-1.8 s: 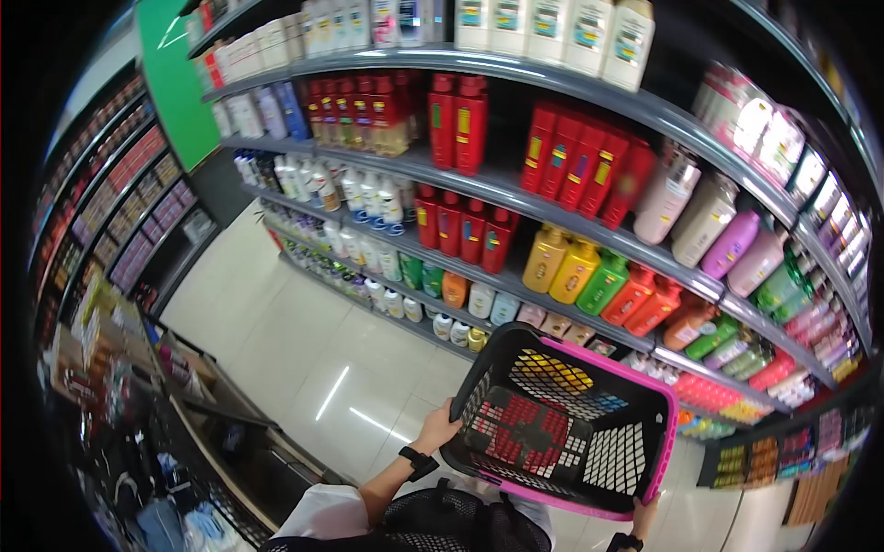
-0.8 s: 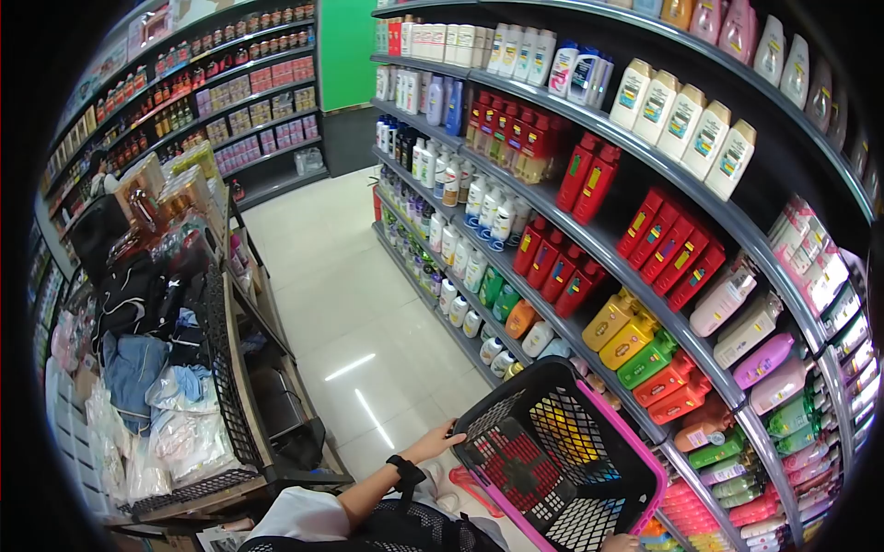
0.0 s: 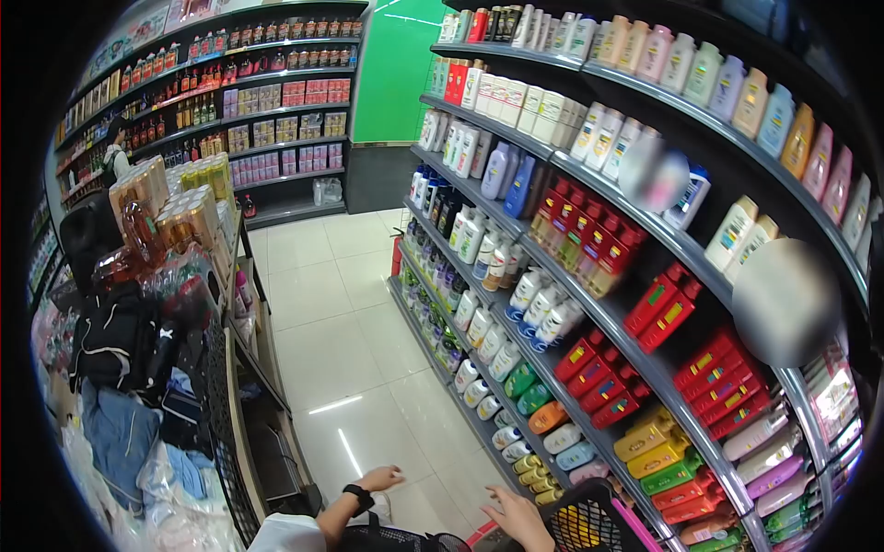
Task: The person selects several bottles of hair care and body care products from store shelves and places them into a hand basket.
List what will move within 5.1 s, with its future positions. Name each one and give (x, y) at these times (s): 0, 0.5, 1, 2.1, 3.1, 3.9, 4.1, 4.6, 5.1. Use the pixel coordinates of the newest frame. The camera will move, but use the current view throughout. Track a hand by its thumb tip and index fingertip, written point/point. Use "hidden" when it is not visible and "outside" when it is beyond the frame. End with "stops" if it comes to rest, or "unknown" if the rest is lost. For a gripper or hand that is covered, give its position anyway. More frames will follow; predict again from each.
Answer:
teal shampoo bottle with gold cap: (437, 76) (437, 76) (437, 76) (437, 76) (421, 95) (429, 109) (432, 113) (439, 110) (459, 132)
teal shampoo bottle with gold cap: (445, 79) (445, 79) (445, 79) (445, 79) (445, 79) (456, 75) (455, 74) (426, 96) (446, 186)
left hand: (404, 476)/(397, 469) (344, 445)/(341, 446) (369, 359)/(364, 361) (444, 78)/(440, 69) (419, 120)/(429, 116) (455, 78)/(456, 75) (452, 77)/(452, 73) (427, 104)/(434, 102) (438, 186)/(454, 191)
right hand: (481, 504)/(491, 485) (417, 427)/(423, 417) (433, 354)/(439, 352) (418, 233)/(425, 237) (411, 129)/(428, 123) (423, 155)/(439, 156) (427, 161)/(443, 163) (435, 157)/(449, 160) (444, 184)/(456, 192)

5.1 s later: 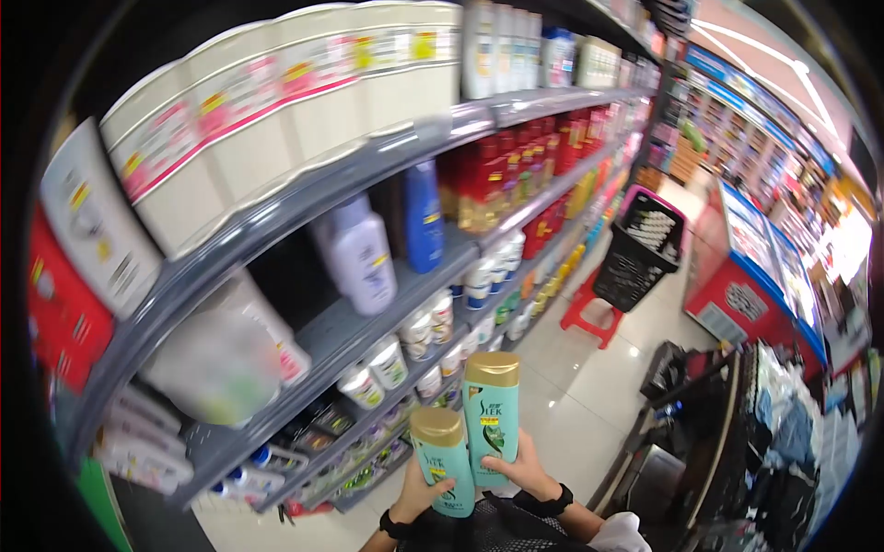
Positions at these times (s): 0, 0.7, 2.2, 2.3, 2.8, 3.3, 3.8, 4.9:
teal shampoo bottle with gold cap: (492, 417) (687, 310) (643, 233) (638, 240) (628, 259) (625, 263) hidden (629, 275)
teal shampoo bottle with gold cap: (443, 462) (622, 338) (610, 250) (616, 255) (638, 256) (641, 247) (653, 224) (641, 259)
left hand: (457, 477)/(439, 442) (624, 344)/(619, 330) (605, 244)/(598, 255) (611, 249)/(605, 261) (638, 253)/(627, 259) (642, 246)/(630, 249) (658, 228)/(642, 225) (654, 248)/(647, 248)
right hand: (481, 458)/(487, 423) (659, 344)/(661, 334) (636, 239)/(637, 233) (631, 248)/(632, 241) (621, 264)/(623, 257) (621, 263)/(623, 263) (660, 200)/(649, 194) (636, 263)/(634, 256)

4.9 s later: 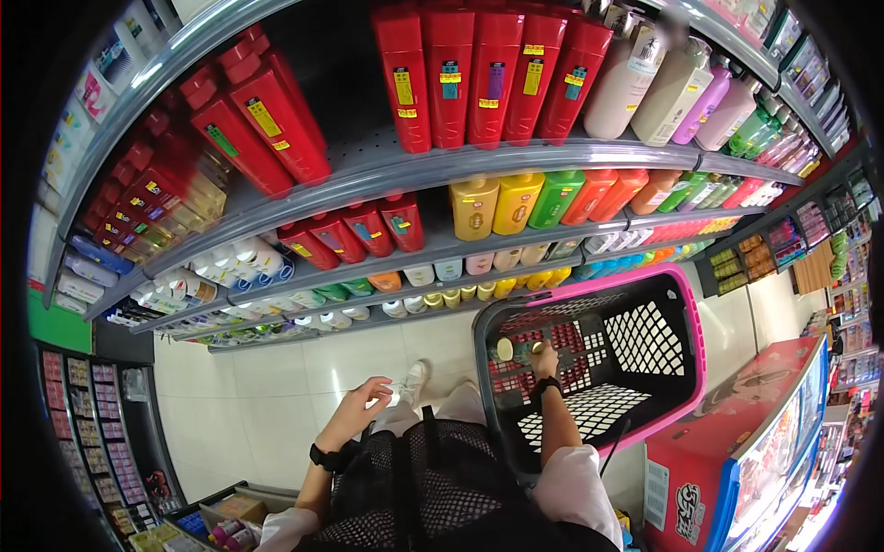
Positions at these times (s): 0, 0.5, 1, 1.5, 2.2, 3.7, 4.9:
teal shampoo bottle with gold cap: (537, 353) (523, 346) stops
left hand: (389, 396)/(389, 381) (389, 401)/(389, 386) (385, 404)/(384, 390) (391, 416)/(391, 403) (380, 439)/(379, 425) (71, 340)/(68, 337) unknown
right hand: (525, 350)/(539, 338) (515, 343)/(524, 332) (511, 337)/(520, 331) (524, 321)/(531, 321) (538, 331)/(544, 324) (136, 367)/(135, 362) unknown

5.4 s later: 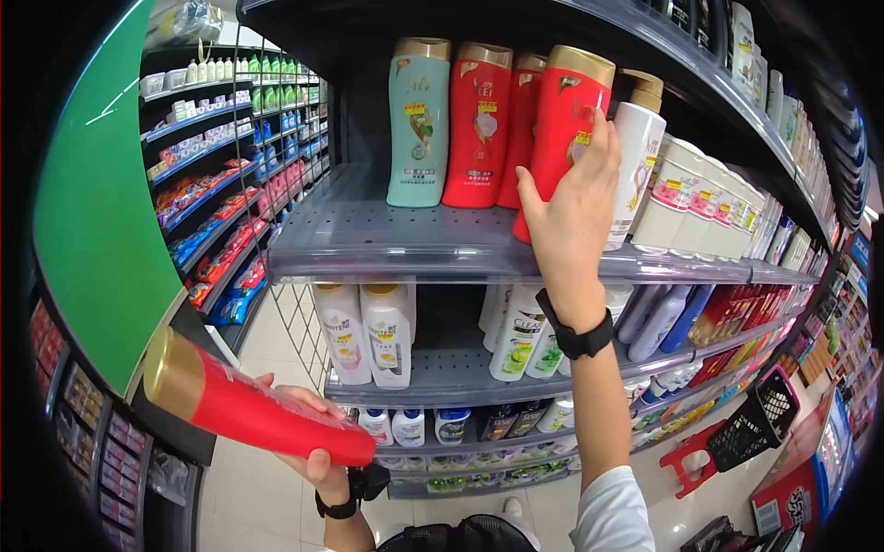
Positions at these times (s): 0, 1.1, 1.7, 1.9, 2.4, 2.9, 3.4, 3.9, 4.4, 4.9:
red shampoo bottle with gold cap: (260, 407) (616, 434) (750, 456) (764, 443) (795, 407) (785, 386) (801, 390) (796, 417) (807, 402) (813, 388)
red shampoo bottle with gold cap: (564, 145) (676, 447) (750, 478) (760, 483) (803, 446) (818, 377) (766, 405) (754, 419) stops
left hand: (316, 443)/(256, 369) (597, 476)/(601, 422) (735, 469)/(740, 456) (754, 455)/(755, 443) (791, 415)/(788, 408) (782, 396)/(777, 382) (798, 395)/(789, 395) (793, 426)/(784, 425) (804, 411)/(797, 406) (801, 414)/(796, 408)
right hand: (529, 168)/(601, 112) (656, 448)/(690, 426) (745, 467)/(755, 470) (761, 472)/(769, 479) (807, 441)/(811, 443) (818, 374)/(821, 371) (765, 404)/(766, 397) (754, 415)/(753, 412) (791, 382)/(788, 380) (810, 391)/(808, 384)

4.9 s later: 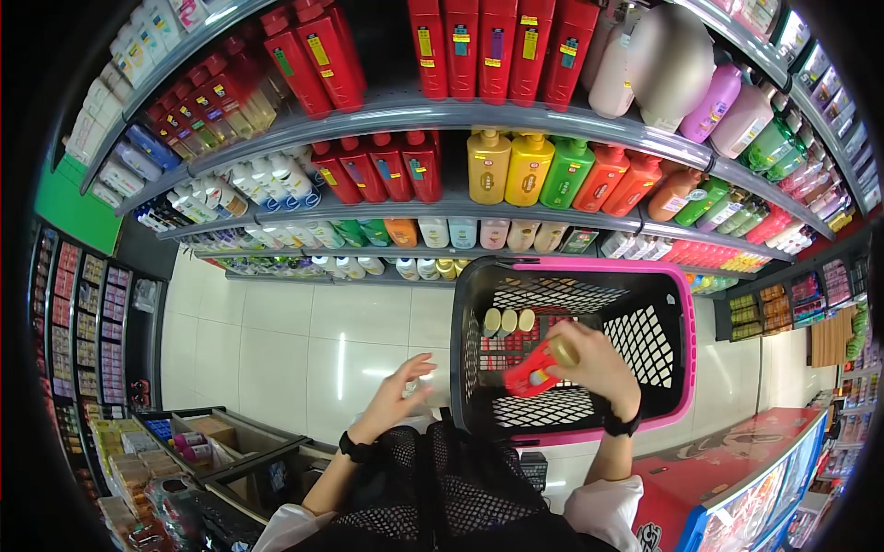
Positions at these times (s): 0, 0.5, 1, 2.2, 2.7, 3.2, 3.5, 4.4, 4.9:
red shampoo bottle with gold cap: (539, 367) (559, 332) (551, 338) hidden hidden hidden hidden hidden hidden
white bottle with gold pump: (82, 174) (82, 174) (82, 174) (82, 174) (82, 174) (81, 164) (79, 163) (139, 258) (183, 372)
left hand: (431, 386)/(431, 355) (377, 396)/(377, 386) (360, 416)/(360, 407) (177, 421)/(176, 419) (95, 258)/(91, 253) (91, 167)/(81, 166) (88, 164)/(81, 165) (134, 274)/(143, 251) (181, 364)/(193, 362)
right hand: (551, 366)/(554, 336) (547, 331)/(560, 315) (532, 342)/(543, 318) (267, 313)/(271, 306) (212, 273)/(214, 270) (193, 261)/(196, 257) (189, 258)/(192, 254) (128, 278)/(139, 269) (181, 387)/(188, 394)

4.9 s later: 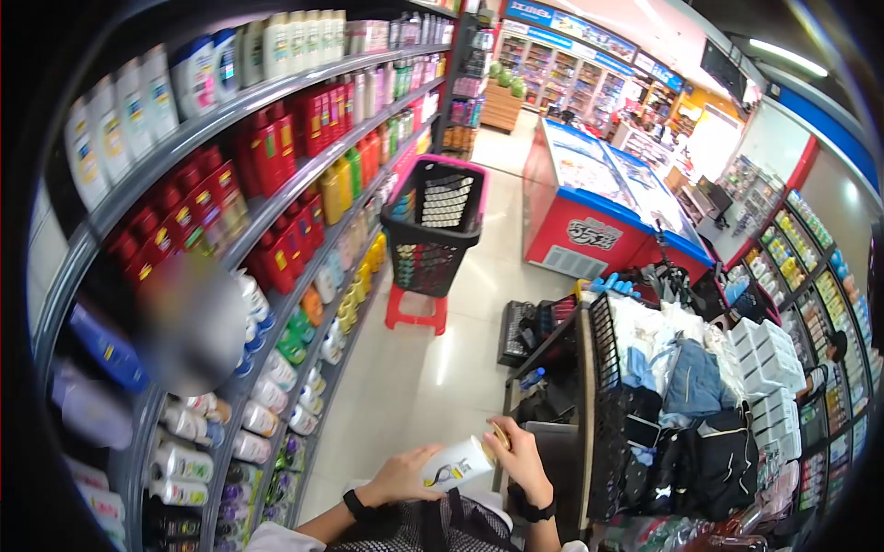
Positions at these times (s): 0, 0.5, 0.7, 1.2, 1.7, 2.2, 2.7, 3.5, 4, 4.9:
white bottle with gold pump: (459, 464) (453, 340) (456, 267) (468, 183) (435, 214) (426, 246) (424, 254) (431, 255) (431, 255) hidden
left hand: (444, 494)/(442, 450) (440, 356)/(439, 325) (447, 286)/(445, 260) (449, 219)/(438, 204) (458, 230)/(431, 223) (481, 239)/(454, 242) (481, 241)/(456, 250) (497, 246)/(472, 254) (499, 243)/(475, 254) (497, 257)/(477, 264)
right hand: (484, 438)/(490, 429) (468, 322)/(471, 319) (469, 247)/(471, 242) (467, 171)/(469, 165) (434, 209)/(433, 202) (420, 240)/(420, 237) (421, 244)/(432, 255) (426, 256)/(422, 258) (431, 278)/(419, 273) (447, 263)/(428, 238)

